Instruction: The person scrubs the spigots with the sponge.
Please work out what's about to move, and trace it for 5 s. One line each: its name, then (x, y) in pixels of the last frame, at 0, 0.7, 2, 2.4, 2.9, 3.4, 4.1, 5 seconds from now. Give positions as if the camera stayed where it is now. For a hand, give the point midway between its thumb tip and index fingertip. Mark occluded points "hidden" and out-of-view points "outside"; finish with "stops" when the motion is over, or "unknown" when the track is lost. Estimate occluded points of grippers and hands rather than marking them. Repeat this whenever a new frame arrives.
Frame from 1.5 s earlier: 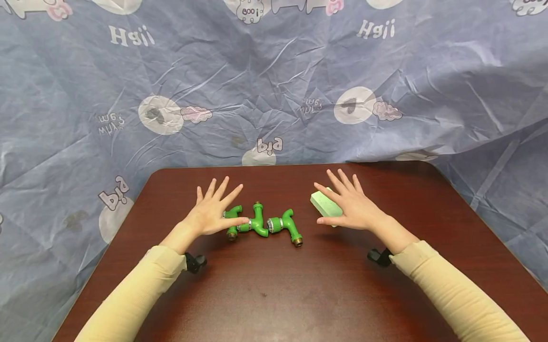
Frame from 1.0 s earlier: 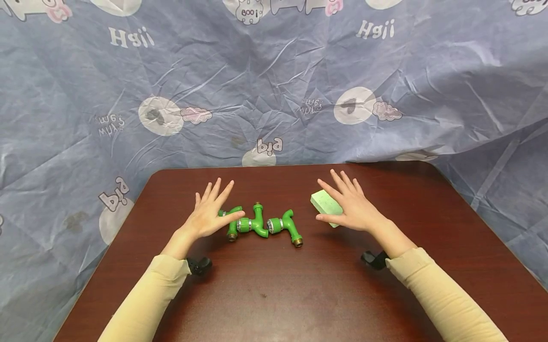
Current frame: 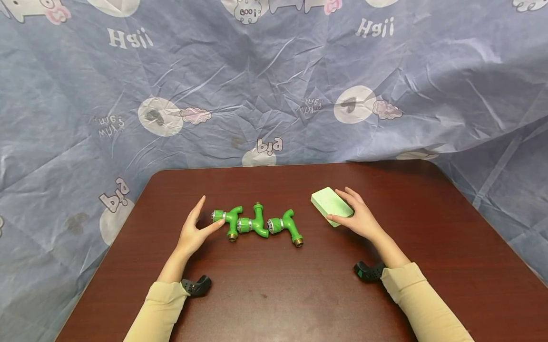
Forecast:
green spigot: (231, 218) (231, 218) (226, 217) (235, 202) (261, 186) (267, 186) (269, 187) (275, 184)
light green sponge: (331, 205) (331, 205) (332, 203) (327, 195) (319, 179) (314, 171) (293, 180) (311, 170)
left hand: (219, 208) (223, 214) (219, 219) (227, 204) (253, 189) (258, 189) (269, 188) (267, 189)
right hand: (338, 204) (342, 211) (343, 208) (339, 200) (331, 185) (328, 179) (307, 192) (322, 182)

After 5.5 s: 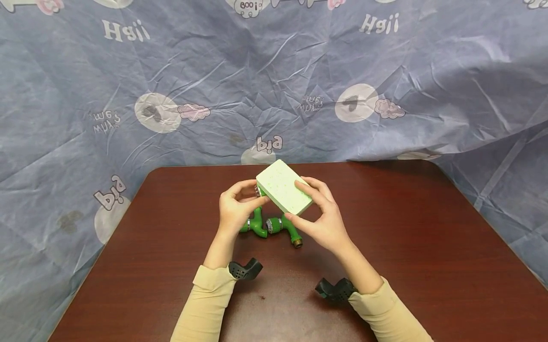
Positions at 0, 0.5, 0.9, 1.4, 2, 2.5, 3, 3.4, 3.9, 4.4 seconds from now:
green spigot: (260, 192) (277, 185) (274, 187) (267, 187) (276, 184) (273, 180) (272, 184) (272, 187) (266, 185) (264, 182)
light green sponge: (285, 188) (312, 173) (298, 180) (294, 184) (313, 175) (309, 180) (307, 180) (306, 179) (297, 182) (313, 174)
right hand: (298, 199) (323, 183) (311, 192) (308, 194) (325, 184) (323, 187) (321, 188) (319, 187) (313, 191) (327, 182)

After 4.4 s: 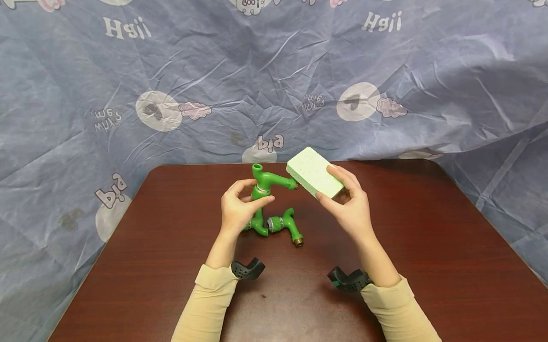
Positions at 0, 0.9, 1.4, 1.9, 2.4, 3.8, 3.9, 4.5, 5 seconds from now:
green spigot: (265, 181) (267, 180) (274, 185) (273, 190) (275, 191) (270, 193) (270, 193) (277, 192) (273, 195)
light green sponge: (315, 173) (322, 171) (309, 177) (300, 180) (300, 179) (296, 182) (297, 182) (305, 179) (298, 185)
right hand: (329, 181) (338, 178) (324, 187) (315, 192) (314, 191) (311, 191) (312, 191) (317, 189) (313, 193)

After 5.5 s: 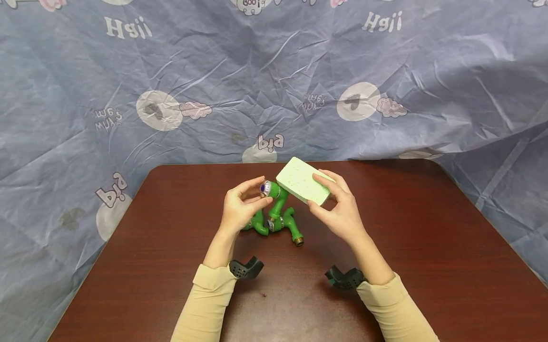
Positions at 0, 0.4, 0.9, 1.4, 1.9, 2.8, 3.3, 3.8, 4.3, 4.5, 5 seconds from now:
green spigot: (277, 193) (268, 187) (267, 184) (264, 183) (261, 184) (262, 187) (260, 181) (258, 178) (261, 182) stops
light green sponge: (304, 181) (300, 183) (301, 184) (299, 185) (298, 187) (293, 184) (295, 185) (289, 192) (296, 187) stops
left hand: (273, 189) (272, 188) (270, 185) (269, 187) (268, 187) (265, 182) (263, 179) (256, 178) (264, 180) stops
right hand: (317, 189) (317, 191) (317, 193) (313, 194) (313, 196) (305, 195) (307, 196) (304, 201) (311, 196) stops

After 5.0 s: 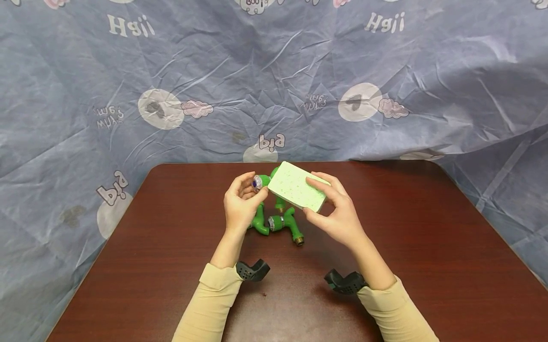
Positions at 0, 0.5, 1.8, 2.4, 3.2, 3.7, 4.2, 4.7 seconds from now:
green spigot: (265, 181) (264, 185) (271, 191) (271, 193) (266, 190) (276, 191) (274, 192) (270, 194)
light green sponge: (298, 187) (300, 184) (306, 178) (300, 182) (303, 196) (308, 192) stops
left hand: (267, 182) (272, 182) (281, 189) (281, 190) (275, 185) (281, 188) stops

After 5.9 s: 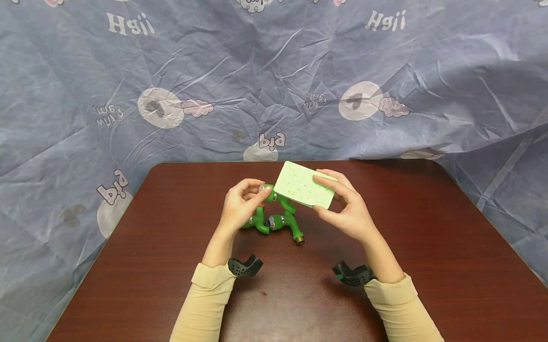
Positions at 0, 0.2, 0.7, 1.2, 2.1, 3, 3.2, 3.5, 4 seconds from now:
green spigot: (275, 196) (283, 194) (282, 191) (272, 195) (283, 179) (282, 176) (283, 177) (279, 191) (300, 198)
light green sponge: (305, 185) (314, 175) (311, 177) (294, 184) (319, 168) (313, 171) (330, 164) (300, 179) (329, 166)
left hand: (274, 188) (274, 187) (272, 185) (275, 186) (274, 188) (275, 188) (274, 189) (282, 193) (289, 196)
right hand: (322, 194) (330, 184) (324, 187) (309, 192) (331, 178) (325, 181) (339, 175) (318, 188) (340, 177)

